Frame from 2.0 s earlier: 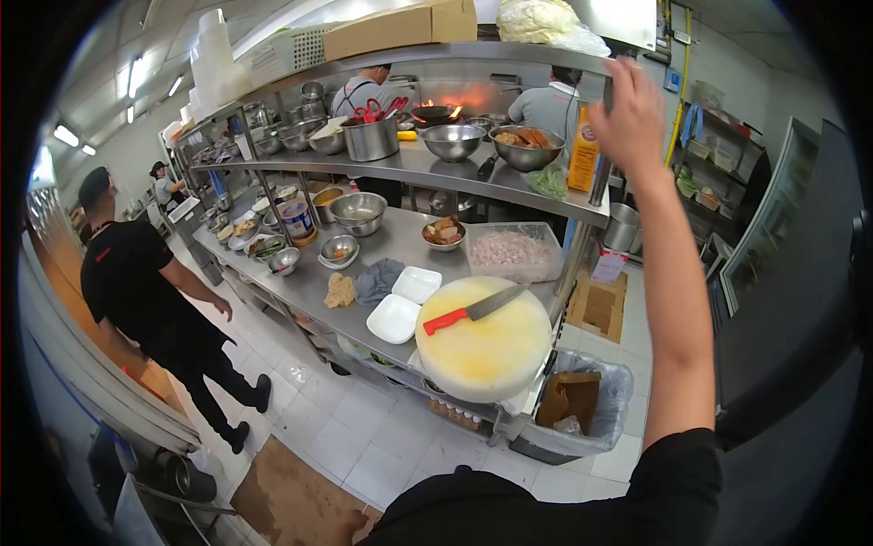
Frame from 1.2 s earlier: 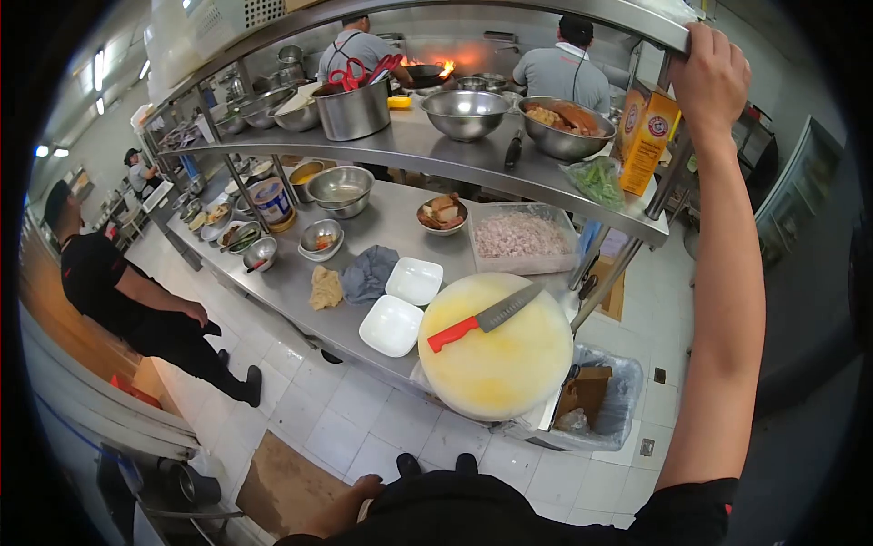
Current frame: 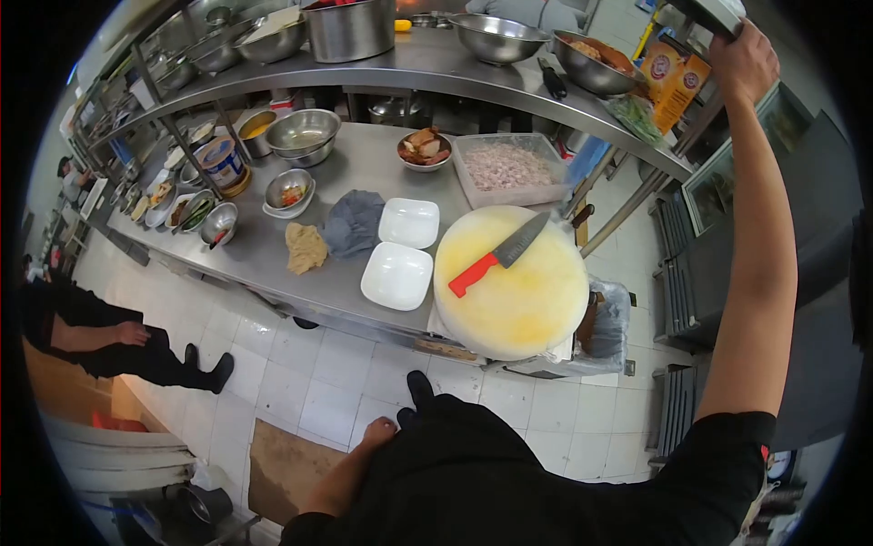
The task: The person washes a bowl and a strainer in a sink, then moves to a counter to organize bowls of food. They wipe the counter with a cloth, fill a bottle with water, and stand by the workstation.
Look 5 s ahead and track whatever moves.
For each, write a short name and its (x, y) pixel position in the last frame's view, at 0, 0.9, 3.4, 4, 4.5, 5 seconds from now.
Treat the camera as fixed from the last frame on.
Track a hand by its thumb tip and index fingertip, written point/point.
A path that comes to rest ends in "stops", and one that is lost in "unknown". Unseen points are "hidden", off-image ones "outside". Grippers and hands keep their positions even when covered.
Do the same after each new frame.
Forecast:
left hand: (396, 426)/(392, 425) (381, 439)/(374, 439) unknown

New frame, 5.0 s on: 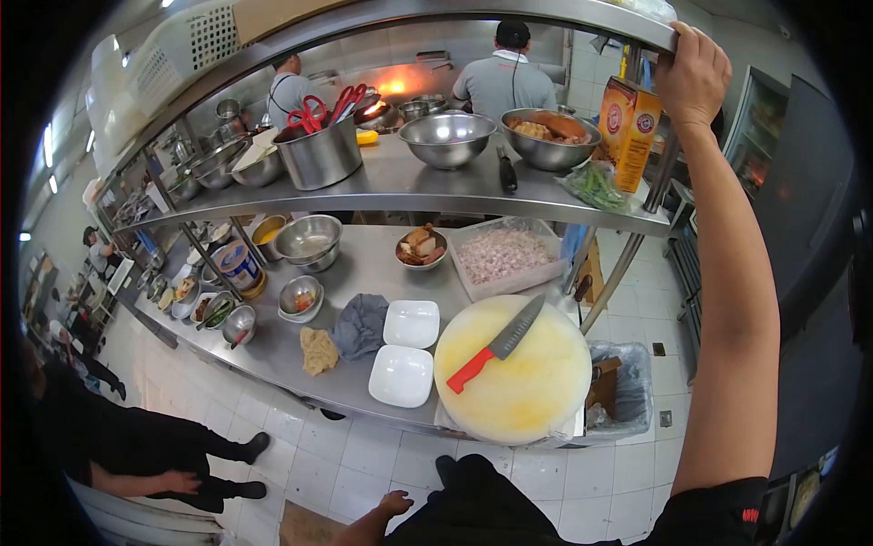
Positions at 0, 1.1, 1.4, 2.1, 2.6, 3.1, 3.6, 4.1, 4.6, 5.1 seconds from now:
left hand: (414, 502)/(407, 494) (415, 500)/(408, 493) (409, 528)/(401, 525) (412, 483)/(425, 486) (420, 497)/(433, 500) (418, 503)/(432, 505) (417, 504)/(430, 506) (421, 498)/(433, 500) (432, 499)/(439, 502) (403, 530)/(398, 527)
right hand: (668, 48)/(672, 22) (668, 45)/(673, 22) (674, 45)/(676, 22) (675, 40)/(675, 25) (671, 36)/(675, 24) (648, 31)/(661, 23) (646, 38)/(666, 29) (652, 25)/(657, 16) (659, 37)/(663, 23) (655, 30)/(651, 15)

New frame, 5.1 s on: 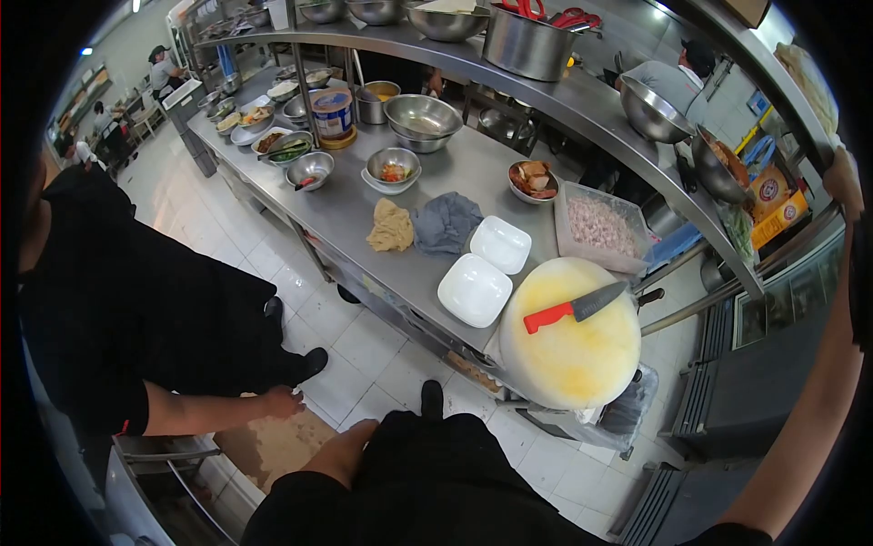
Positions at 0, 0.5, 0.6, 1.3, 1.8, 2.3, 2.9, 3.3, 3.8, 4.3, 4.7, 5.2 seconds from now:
left hand: (386, 444)/(379, 438) (385, 438)/(383, 439) (397, 432)/(396, 433) (386, 441)/(384, 438) (389, 438)/(383, 435) (390, 434)/(386, 432) (385, 437)/(384, 435) (387, 439)/(384, 435) (386, 437)/(382, 433) (382, 437)/(379, 435) (385, 440)/(380, 439) (389, 414)/(382, 415)
right hand: (827, 159)/(829, 146) (832, 181)/(838, 171) (832, 182)/(839, 172) (830, 158)/(832, 145) (831, 160)/(832, 148) (835, 161)/(834, 148) (839, 167)/(837, 153) (840, 168)/(836, 154) unknown

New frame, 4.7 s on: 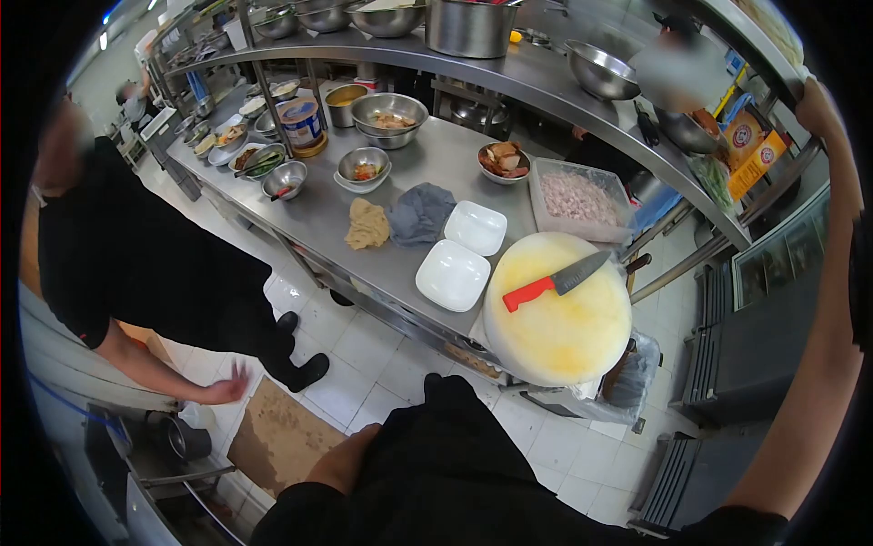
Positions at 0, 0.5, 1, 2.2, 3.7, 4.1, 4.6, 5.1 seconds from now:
left hand: (386, 436)/(382, 435) (386, 409)/(380, 410) (499, 442)/(513, 436) (499, 537)/(498, 542) (345, 513)/(374, 457) (367, 503)/(401, 440) (376, 499)/(406, 435) (379, 494)/(415, 431)

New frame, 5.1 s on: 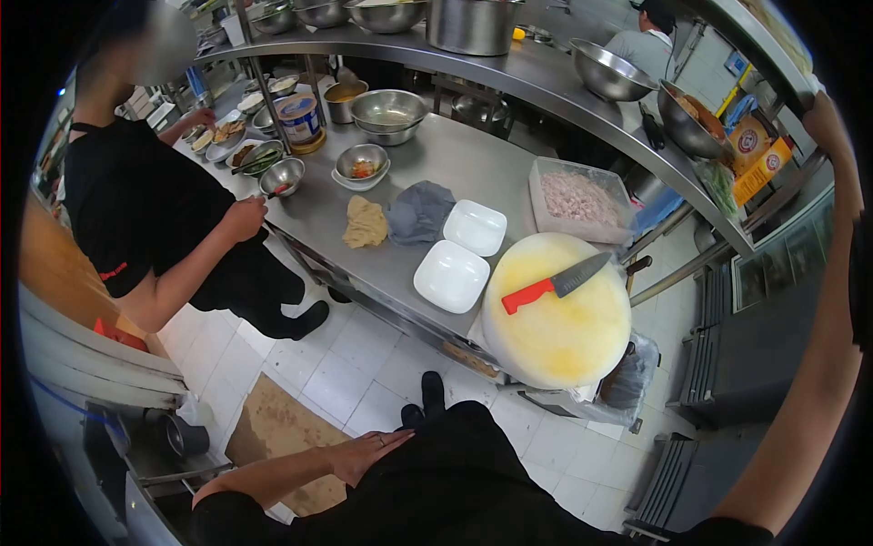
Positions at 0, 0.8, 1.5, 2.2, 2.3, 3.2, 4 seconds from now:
left hand: (376, 496)/(412, 434) (373, 500)/(403, 435) (373, 492)/(403, 434) (390, 478)/(413, 431) (391, 477)/(413, 430) (385, 484)/(406, 433) (413, 424)/(434, 403)

